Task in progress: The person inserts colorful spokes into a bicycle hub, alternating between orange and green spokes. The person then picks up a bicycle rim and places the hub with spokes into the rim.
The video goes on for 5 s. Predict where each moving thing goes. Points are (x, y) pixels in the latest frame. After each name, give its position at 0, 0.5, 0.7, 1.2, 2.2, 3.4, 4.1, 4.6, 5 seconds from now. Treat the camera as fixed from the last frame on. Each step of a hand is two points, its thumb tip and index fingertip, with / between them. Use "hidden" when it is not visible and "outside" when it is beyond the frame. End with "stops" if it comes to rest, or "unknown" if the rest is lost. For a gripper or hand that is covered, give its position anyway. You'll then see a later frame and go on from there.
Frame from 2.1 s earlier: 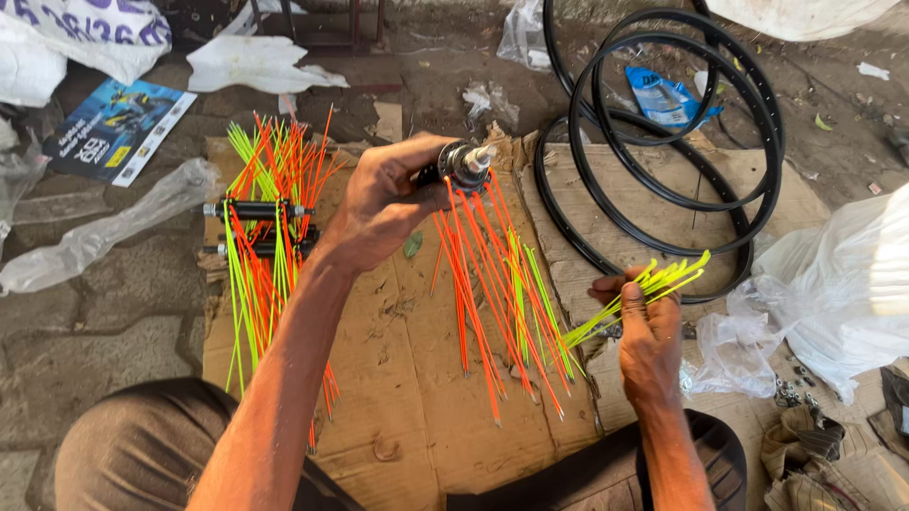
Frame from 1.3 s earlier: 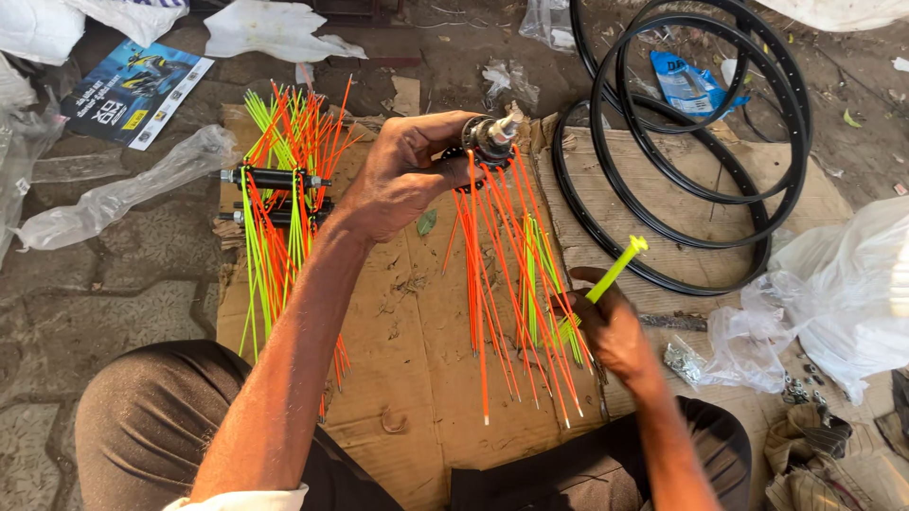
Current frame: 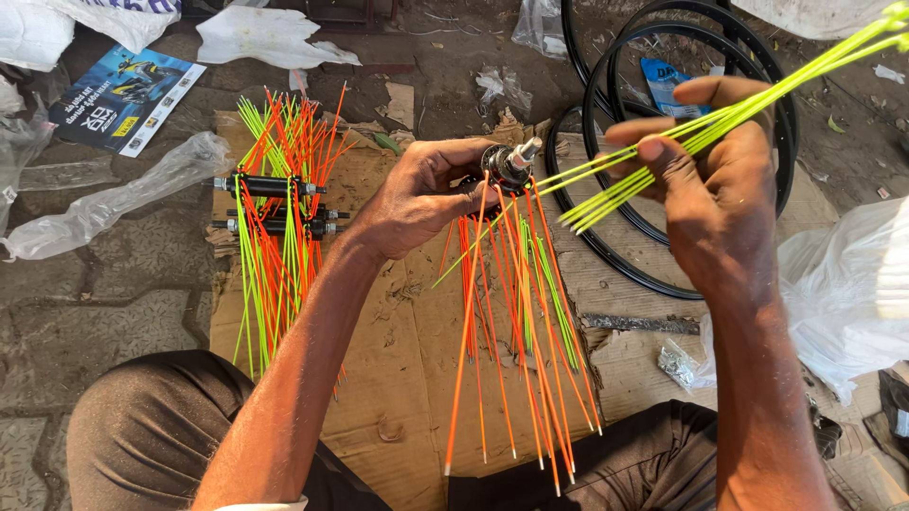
black bicycle hub with spokes: (497, 170) (501, 173) (500, 177) (499, 173) (498, 165) (507, 177) (517, 176) (504, 153) (504, 152)
bunch of neon green spokes: (731, 121) (700, 146) (611, 152) (737, 127) (746, 124) (657, 164) (629, 140) (724, 152) (672, 159)
left hand: (497, 193)/(513, 167) (504, 197)/(520, 175) (503, 202)/(520, 174) (503, 206)/(513, 165) (477, 190)/(501, 166) (498, 194)/(513, 175) (499, 200)/(516, 175) (493, 185)/(502, 145) (502, 191)/(503, 143)
right hand: (653, 133)/(680, 101) (631, 156)/(651, 131) (628, 209)/(603, 173) (691, 107)/(710, 95) (692, 115)/(729, 93) (637, 207)/(615, 175) (609, 185)/(592, 147) (645, 148)/(677, 142) (603, 167)/(629, 156)

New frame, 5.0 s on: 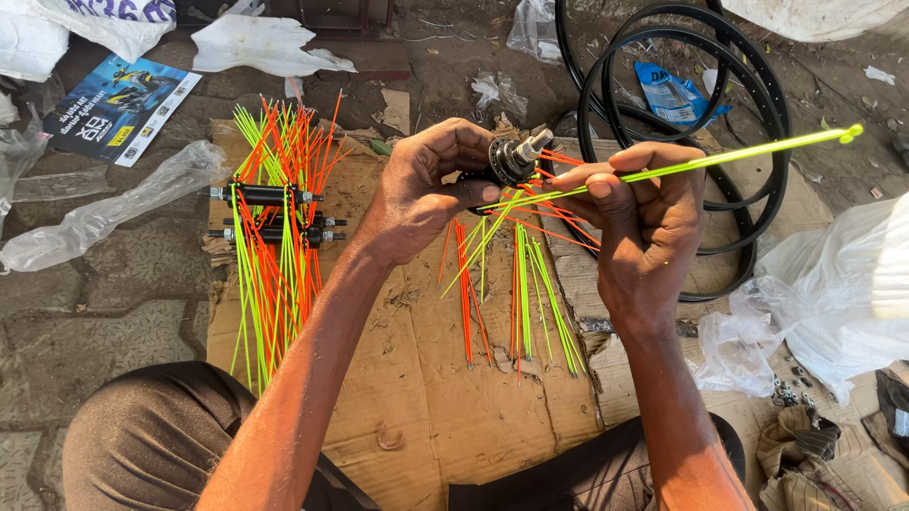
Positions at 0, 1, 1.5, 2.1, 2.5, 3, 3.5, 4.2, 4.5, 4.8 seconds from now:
black bicycle hub with spokes: (501, 162) (502, 166) (486, 141) (489, 139) (495, 154) (505, 175) (510, 180) (511, 170) stops
small bunch of neon green spokes: hidden hidden hidden (568, 302) (699, 225) (750, 170) (742, 181) (749, 170) (682, 177) (684, 174)
left hand: (499, 200)/(500, 154) (500, 199)/(497, 159) (490, 172)/(480, 135) (470, 161)/(454, 134) (473, 177)/(461, 150) (500, 189)/(476, 159) (497, 196)/(482, 169) stops
right hand: (599, 177)/(625, 166) (570, 174)/(589, 153) (543, 263)/(540, 267) (564, 296)/(566, 287) (646, 232)/(637, 223) (720, 154)/(752, 138) (717, 160)/(742, 145) (692, 154)/(706, 148) (613, 174)/(616, 174) (618, 175)/(621, 171)

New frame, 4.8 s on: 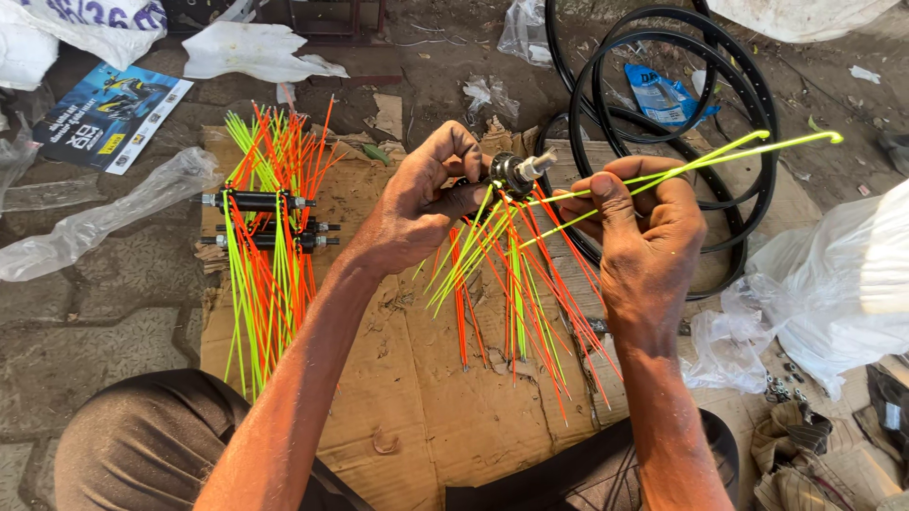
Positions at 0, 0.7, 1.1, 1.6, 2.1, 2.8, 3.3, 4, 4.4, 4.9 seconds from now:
black bicycle hub with spokes: (501, 176) (501, 175) (501, 176) (500, 176) (504, 178) (516, 187) (534, 236) (528, 209) (520, 196) (595, 266)
small bunch of neon green spokes: (668, 175) (663, 179) (664, 180) (735, 182) (682, 189) hidden hidden hidden hidden hidden
left hand: (485, 196)/(469, 175) (482, 199)/(468, 174) (481, 197)/(466, 175) (487, 196)/(467, 174) (489, 194)/(469, 173) (493, 204)/(509, 175) (523, 242)/(552, 206) (512, 226)/(526, 193) (503, 211)/(514, 181) (575, 253)/(588, 198)
right hand: (603, 177)/(606, 173) (604, 180)/(604, 177) (603, 181)/(602, 180) (688, 169)/(702, 147) (643, 155)/(691, 161) (634, 182)/(582, 177) (512, 253)/(491, 253) (545, 209)/(489, 206) (562, 209)/(467, 201) (525, 241)/(530, 230)

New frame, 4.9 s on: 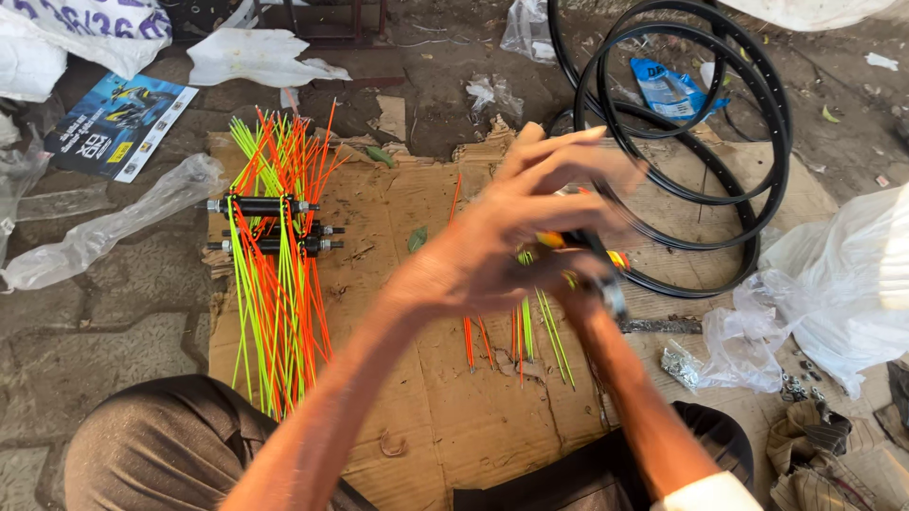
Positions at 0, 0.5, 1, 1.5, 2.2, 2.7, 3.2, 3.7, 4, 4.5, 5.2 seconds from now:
black bicycle hub with spokes: (594, 263) (520, 326) (474, 262) (467, 250) (454, 243) (445, 237) (445, 233) (463, 209) (461, 214) (451, 208) (458, 212)
bunch of orange spokes: (470, 324) (470, 324) (470, 324) (470, 324) (470, 324) (466, 296) (487, 280) (571, 297) (555, 321) (638, 208) (633, 184)
loose neon green spokes: (541, 319) (541, 319) (541, 319) (559, 302) (555, 291) (545, 313) stops
left hand: (570, 249)/(582, 194) (573, 255)/(578, 288) (487, 174)/(480, 174) (447, 145)/(464, 166) (432, 142)/(438, 157) (406, 135)/(418, 151) (408, 133)/(418, 149) (388, 119)/(422, 143) (407, 117)/(417, 139) (400, 120)/(412, 142) (406, 127)/(420, 139)
right hand: (524, 239)/(529, 228) (575, 176)/(584, 156) (526, 278)/(538, 265) (552, 279)/(553, 267) (526, 277)/(527, 271) (444, 268)/(469, 262) (476, 262)/(480, 249) (534, 282)/(543, 257) (516, 303)/(513, 296) (595, 214)/(601, 196) (591, 177)/(616, 156)

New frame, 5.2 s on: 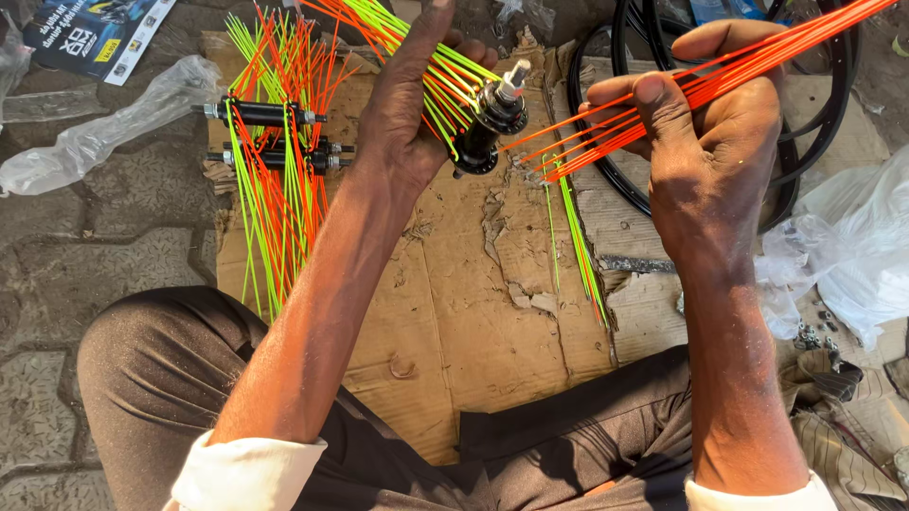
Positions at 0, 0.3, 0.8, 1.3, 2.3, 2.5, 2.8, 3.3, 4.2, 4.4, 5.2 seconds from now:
black bicycle hub with spokes: (489, 125) (489, 130) (497, 115) (497, 114) (503, 104) (503, 112) (501, 112) (499, 114) (505, 123) (503, 125) (512, 145)
bunch of orange spokes: (710, 85) (720, 79) (734, 46) (706, 39) (724, 43) (710, 30) (712, 15) (663, 41) outside outside outside
single orange spoke: hidden hidden hidden hidden hidden hidden hidden (506, 269) (498, 365) stops
left hand: (438, 13)/(450, 36) (438, 10)/(452, 42) outside/(453, 25) outside/(449, 18) outside/(451, 17) outside/(449, 20) outside/(446, 23) outside/(452, 22) (454, 4)/(467, 30) (454, 6)/(460, 27) (480, 17)/(490, 24)
right hand: (655, 79)/(689, 53) (652, 69)/(682, 45) (671, 61)/(698, 24) (627, 87)/(635, 61) (633, 66)/(667, 56) (616, 65)/(646, 56) (594, 65)/(611, 56) (589, 123)/(583, 102) (748, 7)/outside (749, 18)/(798, 3) outside

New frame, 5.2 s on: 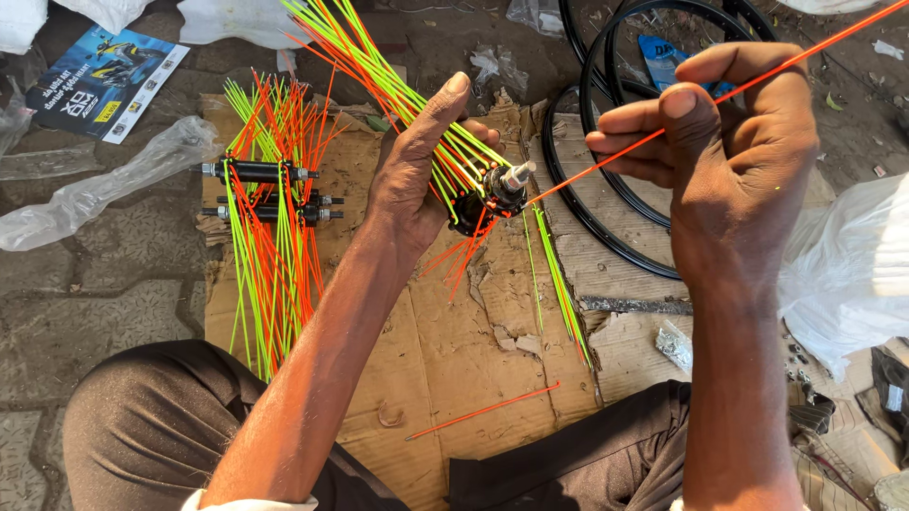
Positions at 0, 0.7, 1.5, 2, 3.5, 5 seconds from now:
black bicycle hub with spokes: (490, 199) (495, 206) (462, 170) (476, 168) (466, 153) (483, 183)
bunch of orange spokes: (717, 101) (655, 98) hidden hidden hidden hidden
single orange spoke: (486, 409) (486, 409) (517, 351) (679, 214) (493, 154) hidden
loose neon green spokes: (560, 285) (560, 285) (560, 285) (560, 285) (560, 285) (537, 268)
left hand: (459, 92)/(468, 94) (468, 97)/(472, 107) (400, 61)/(409, 79) (424, 69)/(440, 83) (388, 68)/(400, 89) (431, 78)/(439, 100)
right hand: (680, 80)/(696, 65) (590, 166)/(587, 139) (524, 364)/(514, 340) (651, 200)/(603, 229) (598, 227)/(589, 221) (535, 277)/(535, 285)

